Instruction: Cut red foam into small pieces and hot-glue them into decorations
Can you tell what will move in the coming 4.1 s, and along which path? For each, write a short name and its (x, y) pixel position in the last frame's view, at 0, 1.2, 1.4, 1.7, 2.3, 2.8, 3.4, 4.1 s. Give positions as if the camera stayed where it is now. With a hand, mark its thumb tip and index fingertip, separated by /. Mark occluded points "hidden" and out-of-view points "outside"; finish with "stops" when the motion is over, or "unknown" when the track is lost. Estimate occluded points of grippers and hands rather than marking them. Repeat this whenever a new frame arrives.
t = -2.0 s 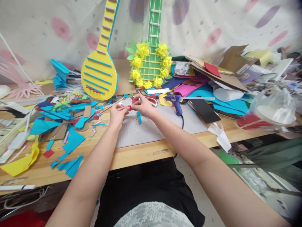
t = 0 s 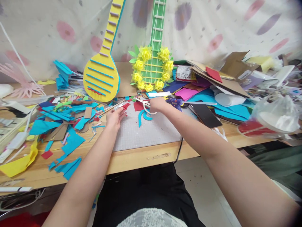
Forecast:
white-handled scissors: (145, 106) (140, 114) (140, 115) (141, 111) (146, 112) stops
blue hot glue gun: (176, 103) (176, 103) (176, 103) (176, 103) (176, 103) (176, 103) (160, 95) (144, 110)
left hand: (124, 108)/(119, 108) (123, 108)/(121, 106) (122, 108)/(121, 106) (122, 108)/(121, 107) (119, 107)/(111, 108) (126, 108)/(117, 108) stops
right hand: (151, 111)/(151, 109) (136, 121)/(143, 114) (135, 121)/(144, 114) (138, 115)/(145, 112) (155, 109)/(158, 111) (171, 107)/(176, 107) (156, 96)/(157, 102) (139, 113)/(140, 111)

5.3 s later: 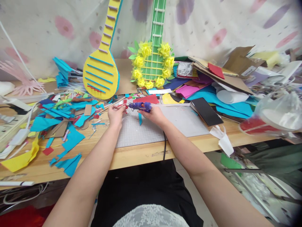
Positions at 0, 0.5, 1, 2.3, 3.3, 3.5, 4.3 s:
blue hot glue gun: (142, 107) (142, 108) (145, 107) (177, 101) stops
right hand: (138, 111)/(139, 108) (139, 112)/(139, 109) (141, 111)/(142, 108) (174, 103)/(177, 103) (128, 110)/(129, 105) (129, 109)/(131, 103) (129, 108)/(133, 103)

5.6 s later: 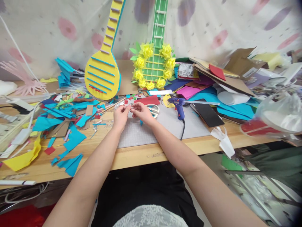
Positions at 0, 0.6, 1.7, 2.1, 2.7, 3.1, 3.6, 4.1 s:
left hand: (131, 104)/(130, 110) (128, 104)/(128, 109) (132, 106)/(131, 109) (130, 104)/(129, 108) (129, 104)/(128, 108) (131, 105)/(130, 107) (131, 105)/(130, 109) (129, 102)/(128, 102)
right hand: (129, 109)/(133, 108) (131, 109)/(135, 107) (131, 107)/(134, 111) (129, 110)/(132, 111) (133, 109)/(134, 111) (133, 109)/(134, 111) (136, 103)/(138, 105) (133, 105)/(135, 106)

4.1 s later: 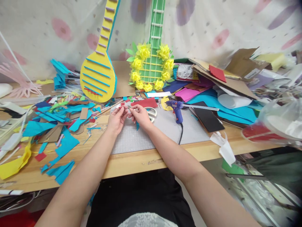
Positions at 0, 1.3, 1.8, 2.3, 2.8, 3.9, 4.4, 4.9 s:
white-handled scissors: (151, 113) (138, 111) (142, 112) (148, 108) (145, 115) (154, 115) stops
red foam sheet: (145, 103) (145, 103) (145, 103) (145, 103) (145, 103) (139, 106) (136, 101) (136, 104)
small red foam strip: (127, 108) (112, 104) (114, 99) hidden hidden hidden hidden hidden
left hand: (124, 106)/(123, 106) (112, 103)/(114, 102) (116, 101)/(115, 102) (120, 107)/(120, 107) (121, 98)/(121, 95) (120, 109)/(117, 102) (120, 108)/(118, 105) (116, 107)/(112, 103)
right hand: (129, 108)/(131, 110) (139, 112)/(139, 109) (150, 116)/(147, 111) (150, 112)/(152, 110) (151, 118)/(150, 113) (146, 102)/(140, 98) (147, 98)/(142, 96) (144, 103)/(142, 99)

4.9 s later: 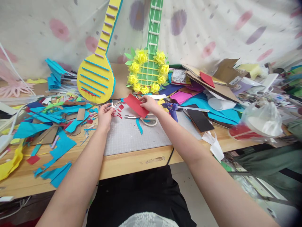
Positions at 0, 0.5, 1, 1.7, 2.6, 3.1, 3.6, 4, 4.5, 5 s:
red foam sheet: (136, 105) (146, 110) stops
small white stick: (112, 106) (113, 110) (126, 112) (127, 112) (128, 114) (128, 113) (128, 113) (128, 111) (120, 108) (120, 109)
left hand: (114, 108)/(111, 104) (116, 109)/(111, 106) (127, 116)/(127, 112) (129, 116)/(130, 113) (130, 115)/(130, 114) (130, 115)/(131, 112) (129, 115)/(129, 112) (130, 113)/(129, 110) (121, 110)/(122, 107) (124, 111)/(124, 110)
right hand: (142, 105)/(139, 100) (123, 105)/(123, 100) (130, 111)/(128, 105) (130, 113)/(129, 106) (129, 113)/(129, 107) (129, 112)/(131, 105) (128, 112)/(131, 104) (129, 110)/(132, 104) (132, 113)/(130, 107) (132, 112)/(129, 106)

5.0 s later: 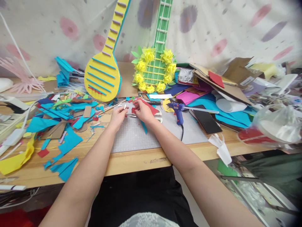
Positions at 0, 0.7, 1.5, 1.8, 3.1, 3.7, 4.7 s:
blue hot glue gun: (177, 110) (177, 110) (177, 110) (178, 110) (151, 108) stops
right hand: (136, 111)/(134, 105) (133, 109)/(134, 103) (157, 115)/(156, 113) (176, 118)/(182, 120) (145, 111)/(145, 111) stops

